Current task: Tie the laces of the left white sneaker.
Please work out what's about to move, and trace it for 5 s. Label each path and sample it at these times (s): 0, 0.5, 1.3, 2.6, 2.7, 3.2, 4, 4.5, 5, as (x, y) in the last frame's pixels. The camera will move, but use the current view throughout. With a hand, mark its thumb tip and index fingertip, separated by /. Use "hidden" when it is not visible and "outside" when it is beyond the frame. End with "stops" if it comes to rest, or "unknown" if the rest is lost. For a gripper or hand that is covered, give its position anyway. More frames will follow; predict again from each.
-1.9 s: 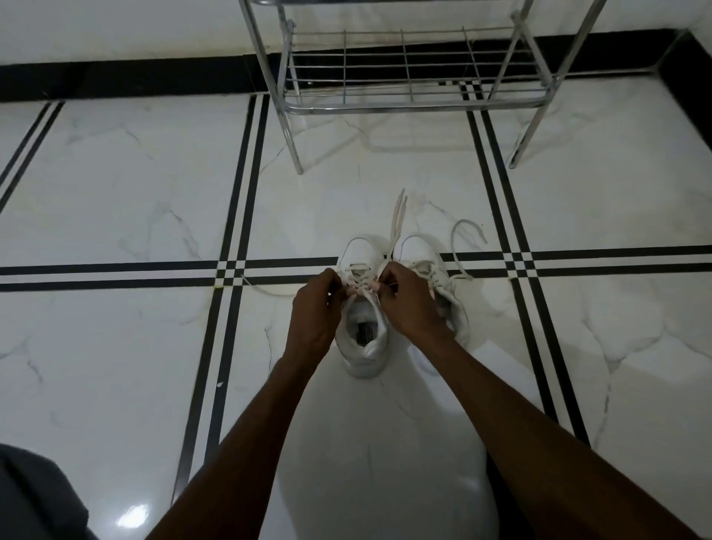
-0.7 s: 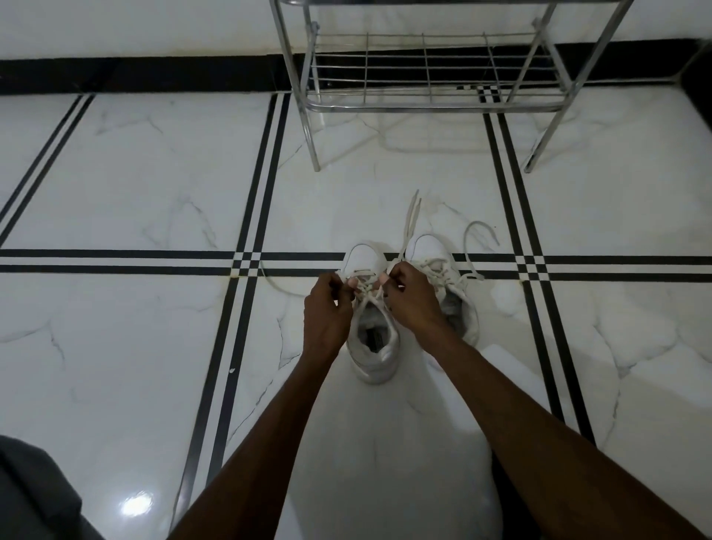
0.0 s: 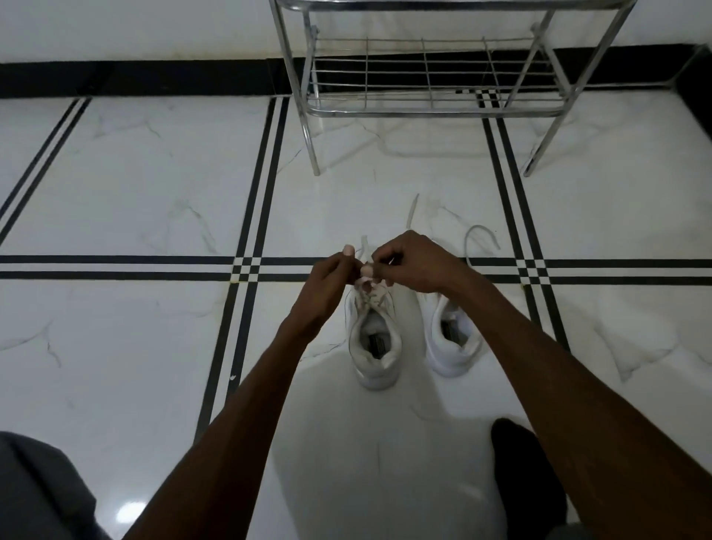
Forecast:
left hand: (349, 246)/(370, 275) (341, 245)/(354, 251) (328, 295)/(322, 293) (332, 317)/(344, 321) (326, 302)/(341, 318) (329, 301)/(330, 304) (332, 275)/(351, 292) (349, 274)/(363, 271) (364, 277)/(361, 269)
right hand: (363, 270)/(371, 278) (371, 266)/(375, 261) (406, 283)/(411, 261) (404, 302)/(403, 310) (396, 298)/(400, 309) (401, 291)/(404, 288) (400, 258)/(393, 271) (383, 274)/(374, 256) (372, 280)/(368, 276)

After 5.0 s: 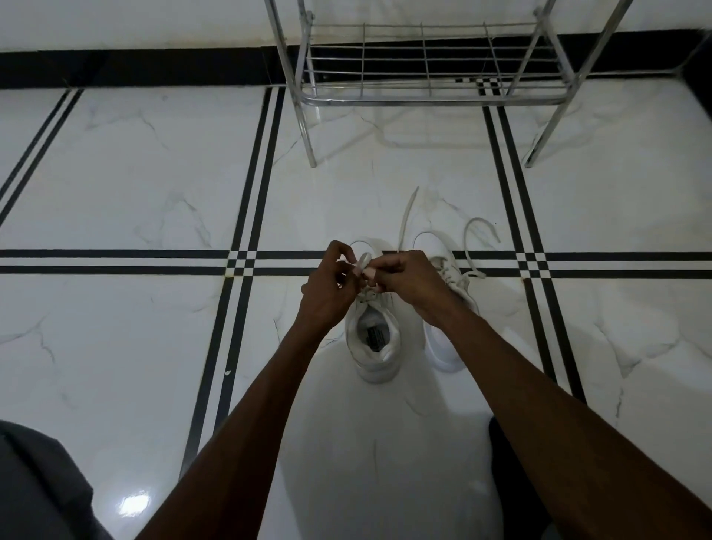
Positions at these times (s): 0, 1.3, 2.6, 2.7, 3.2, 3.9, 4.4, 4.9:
left hand: (359, 270)/(356, 262) (358, 271)/(360, 267) (305, 301)/(303, 300) (307, 301)/(306, 304) (307, 297)/(312, 300) (306, 307)/(310, 307) (349, 293)/(351, 289) (324, 314)/(337, 311)
right hand: (367, 274)/(364, 270) (368, 274)/(374, 270) (422, 279)/(415, 277) (421, 284)/(414, 282) (415, 283)/(409, 284) (422, 289)/(415, 287) (386, 290)/(379, 286) (398, 290)/(400, 296)

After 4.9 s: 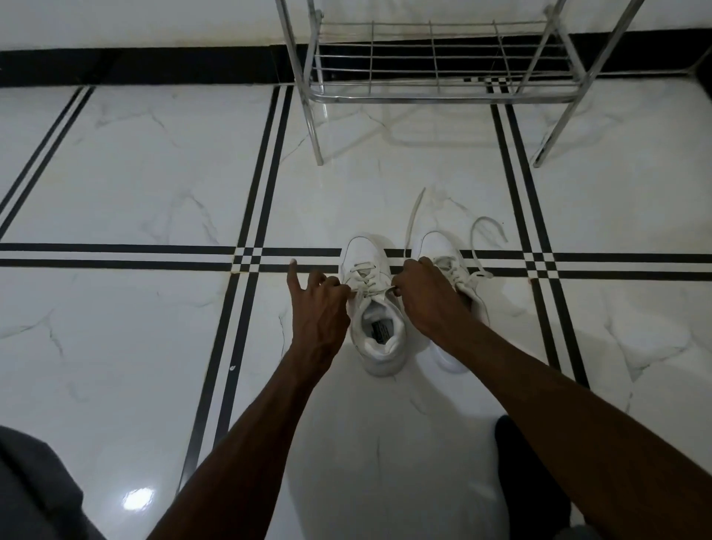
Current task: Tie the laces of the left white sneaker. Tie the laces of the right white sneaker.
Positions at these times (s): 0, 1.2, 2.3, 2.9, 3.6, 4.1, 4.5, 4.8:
white sneaker (left foot): (374, 305) (373, 290) (387, 282) stops
left hand: (330, 311)/(342, 308) (361, 265)/(346, 254) (418, 274)/(412, 277) (407, 272)/(405, 274) (426, 218)/(429, 239) (429, 231)/(441, 262) (424, 228)/(435, 262) (423, 222)/(417, 232)
right hand: (404, 288)/(406, 294) (405, 270)/(396, 265) (447, 276)/(450, 285) (461, 276)/(460, 282) (412, 253)/(413, 267) (437, 251)/(441, 269) (447, 256)/(447, 245) (439, 249)/(442, 242)

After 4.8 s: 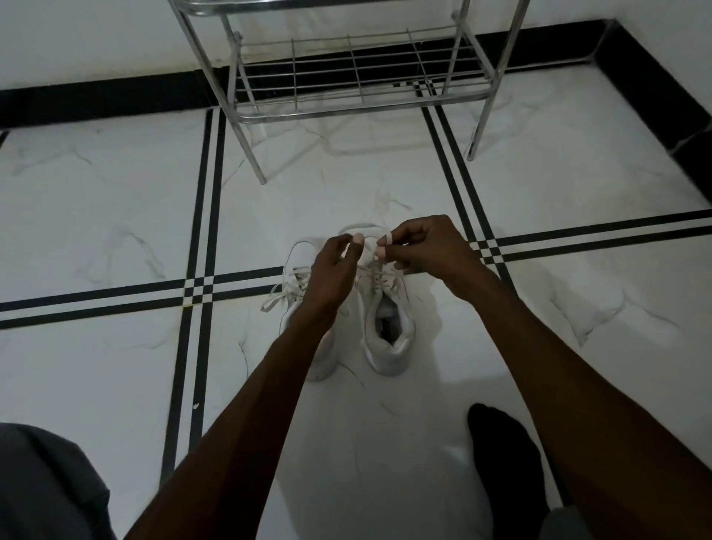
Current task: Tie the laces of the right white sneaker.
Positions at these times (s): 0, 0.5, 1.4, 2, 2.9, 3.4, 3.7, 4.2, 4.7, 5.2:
left hand: (361, 229)/(360, 238) (297, 282)/(287, 283) (335, 302)/(361, 286) (330, 315)/(342, 311) (356, 299)/(365, 301) (355, 250)/(355, 279) (346, 244)/(359, 268) (354, 259)/(370, 248) (369, 260)/(374, 252) (362, 269)/(350, 226)
right hand: (379, 253)/(383, 246) (443, 283)/(442, 288) (411, 279)/(402, 282) (420, 291)/(414, 297) (408, 296)/(408, 293) (405, 246)/(405, 266) (401, 227)/(391, 243) (389, 259)/(383, 242) (376, 262)/(372, 259) (375, 258)/(372, 258)

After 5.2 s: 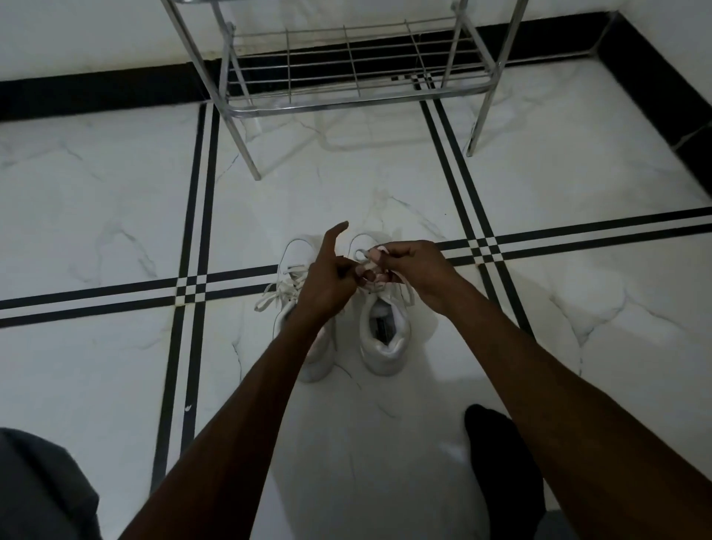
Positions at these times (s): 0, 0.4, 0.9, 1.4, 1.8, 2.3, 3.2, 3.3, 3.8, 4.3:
white sneaker (left foot): (294, 297) (294, 297) (294, 297) (294, 297) (294, 297) (294, 297) (294, 297) (294, 297) (294, 297) (288, 319)
left hand: (358, 269)/(346, 224) (352, 267)/(354, 240) (351, 270)/(363, 262) (327, 288)/(330, 289) (326, 288)/(329, 289) (331, 288)/(338, 285) (330, 291)/(339, 292) (329, 294)/(337, 292) (327, 298)/(332, 293) (313, 280)/(300, 258)
right hand: (372, 257)/(368, 257) (378, 267)/(378, 265) (380, 268)/(387, 261) (423, 281)/(438, 283) (430, 274)/(448, 291) (382, 278)/(402, 282) (405, 281)/(395, 277) (407, 283)/(398, 281) (422, 281)/(413, 286) (382, 290)/(389, 277)

